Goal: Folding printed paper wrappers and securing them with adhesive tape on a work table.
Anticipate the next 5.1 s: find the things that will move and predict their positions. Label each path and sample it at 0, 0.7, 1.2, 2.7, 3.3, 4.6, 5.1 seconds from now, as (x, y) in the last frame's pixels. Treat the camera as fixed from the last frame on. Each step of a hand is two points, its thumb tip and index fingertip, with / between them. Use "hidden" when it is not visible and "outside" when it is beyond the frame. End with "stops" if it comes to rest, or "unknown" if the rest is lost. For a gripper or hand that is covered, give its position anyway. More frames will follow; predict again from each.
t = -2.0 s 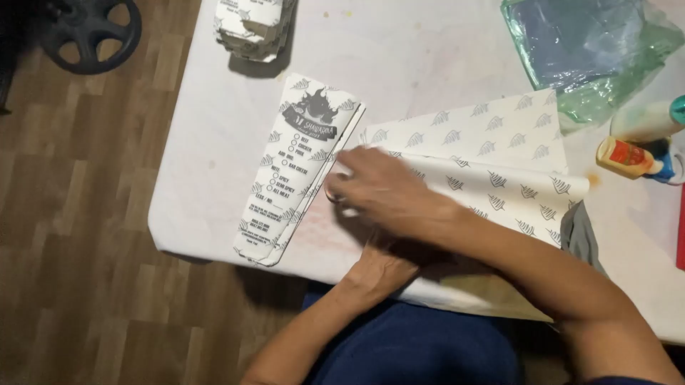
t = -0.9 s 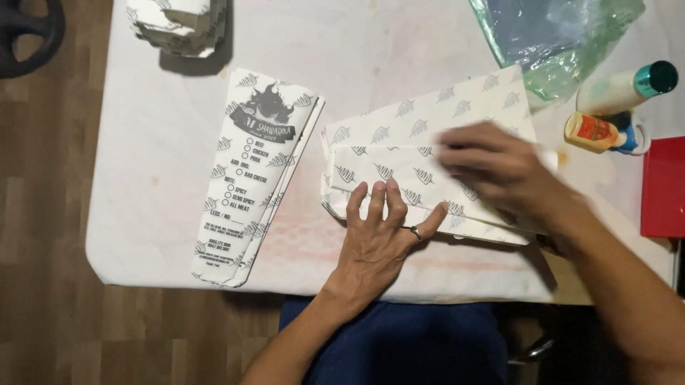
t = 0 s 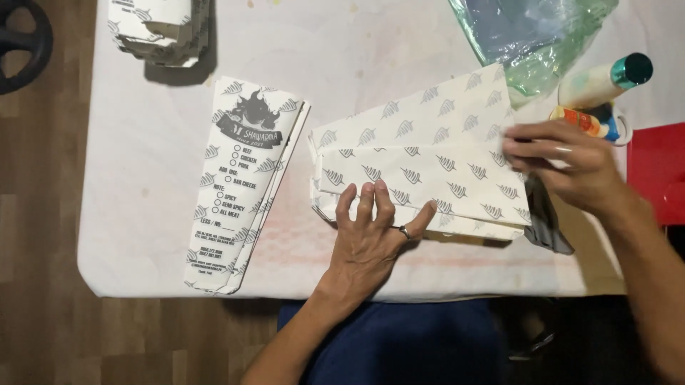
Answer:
printed shawarma paper wrapper: (426, 182) (428, 186) (434, 194) (249, 168) (251, 176) (251, 185) (251, 185)
printed shawarma paper wrapper: (417, 123) (417, 123) (417, 123) (417, 123) (417, 123) (433, 164) (430, 164)
small round jar with red center: hidden hidden (562, 172) (567, 172) (576, 175) stops
left hand: (410, 226)/(432, 203) (425, 242)/(435, 203) (399, 200)/(390, 223) (269, 213)/(213, 190) (290, 207)/(254, 187) (401, 220)/(402, 215) (404, 221)/(400, 216)
right hand: (510, 162)/(506, 153) (436, 164)/(427, 156) (557, 169)/(559, 158) (569, 164)/(575, 156) (456, 236)/(460, 224) (435, 228)/(439, 222) (435, 224)/(437, 216)

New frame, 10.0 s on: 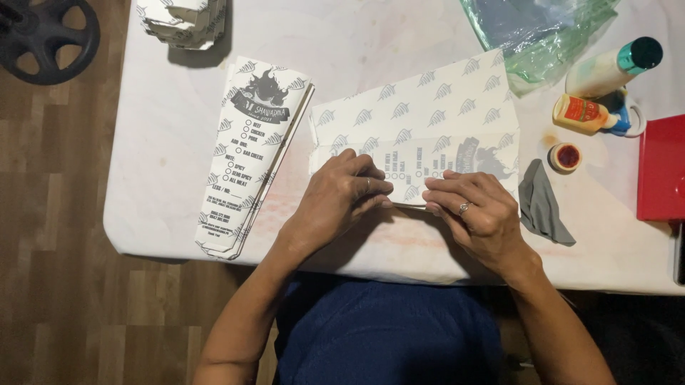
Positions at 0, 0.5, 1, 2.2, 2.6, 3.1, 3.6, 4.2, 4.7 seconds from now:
left hand: (393, 200)/(387, 189) (387, 190)/(384, 190) (386, 199)/(383, 192) (383, 198)/(383, 189) (386, 189)/(383, 189) (334, 188)/(330, 184) (332, 185)/(329, 185) (335, 175)/(321, 182) (336, 173)/(322, 181)
right hand: (427, 199)/(424, 195) (425, 198)/(425, 196) (424, 206)/(428, 197) (425, 192)/(430, 194) (398, 197)/(404, 194) (393, 195)/(397, 197) (383, 197)/(387, 199) (387, 186)/(389, 182) (392, 186)/(391, 179)

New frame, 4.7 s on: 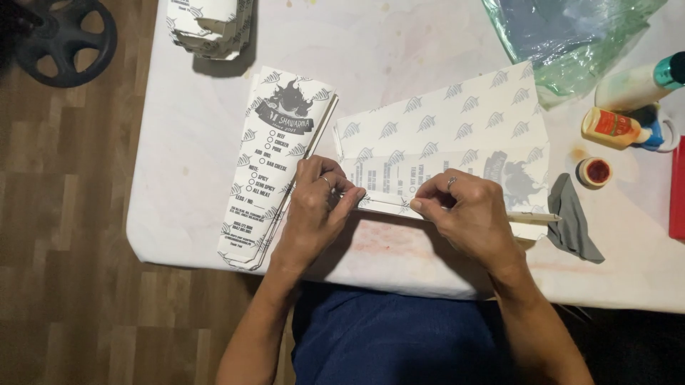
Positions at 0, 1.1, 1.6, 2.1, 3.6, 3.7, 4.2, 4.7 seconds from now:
small round jar with red center: (593, 172) (593, 172) (593, 172) (593, 172) (464, 217) (532, 225) (405, 202) (384, 201)
left hand: (362, 188)/(348, 195) (400, 249)/(412, 205) (403, 257)/(412, 204) (403, 251)/(411, 203) (403, 241)/(410, 203) (400, 239)/(406, 205) (415, 251)/(389, 184) (398, 233)/(394, 191)
right hand: (419, 202)/(419, 195) (445, 209)/(455, 205) (469, 208)/(480, 209) (509, 207)/(523, 217) (443, 225)/(447, 211) (511, 227)/(518, 217) (389, 213)/(403, 173) (376, 209)/(396, 160)

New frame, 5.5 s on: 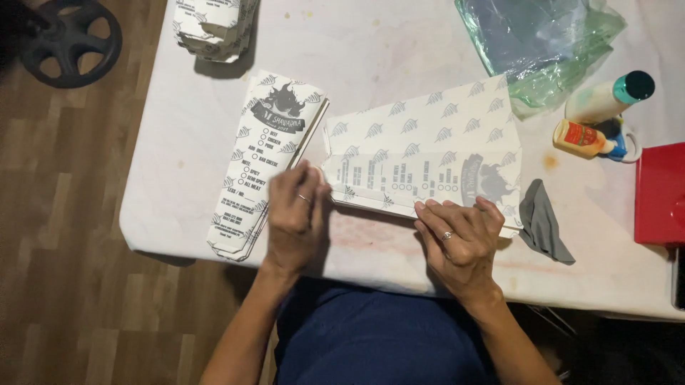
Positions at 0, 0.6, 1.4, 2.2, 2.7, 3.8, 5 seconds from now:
printed shawarma paper wrapper: (423, 156) (422, 155) (421, 142) (423, 143) (427, 164) (430, 168) (433, 175)
left hand: (325, 184)/(317, 172) (319, 189)/(312, 173) (398, 226)/(399, 203) (419, 224)/(405, 186) (420, 222)/(406, 184) (364, 175)/(370, 171) (381, 189)/(386, 185)
right hand: (415, 217)/(416, 208) (415, 212)/(416, 208) (416, 188)/(419, 191) (426, 83)/(426, 89) (412, 182)/(412, 183) (421, 189)/(418, 188) (476, 207)/(478, 208)

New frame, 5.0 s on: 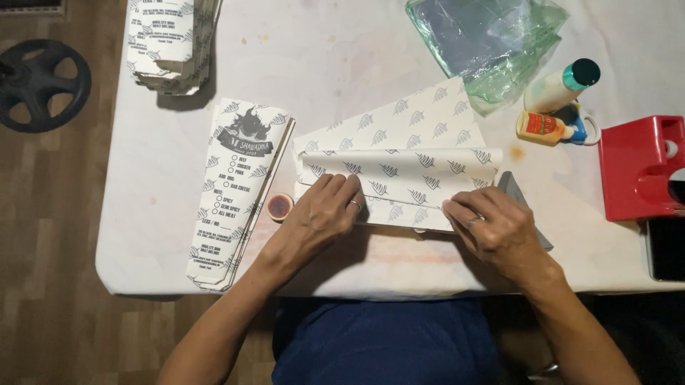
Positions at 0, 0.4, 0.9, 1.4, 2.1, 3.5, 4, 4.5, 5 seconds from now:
printed shawarma paper wrapper: (402, 182) (401, 181) (398, 185) (409, 182) (398, 179) (392, 176) (393, 177) (397, 181) (234, 175)
small round jar with red center: (280, 206) (280, 206) (280, 206) (276, 203) hidden hidden hidden (522, 169) (523, 170)
left hand: (354, 202)/(359, 197) (364, 204)/(363, 200) (394, 216)/(385, 189) (399, 235)/(393, 219) (398, 228)/(396, 218) (403, 232)/(411, 189) (415, 247)/(410, 196) (378, 192)/(399, 179) (197, 190)/(199, 171)
right hand: (447, 209)/(450, 209) (452, 209)/(452, 211) (457, 221)/(451, 206) (276, 215)/(273, 208) (317, 161)/(307, 156) (466, 159)/(459, 146) (368, 158)/(354, 154) (520, 175)/(521, 158) (520, 174)/(529, 153)

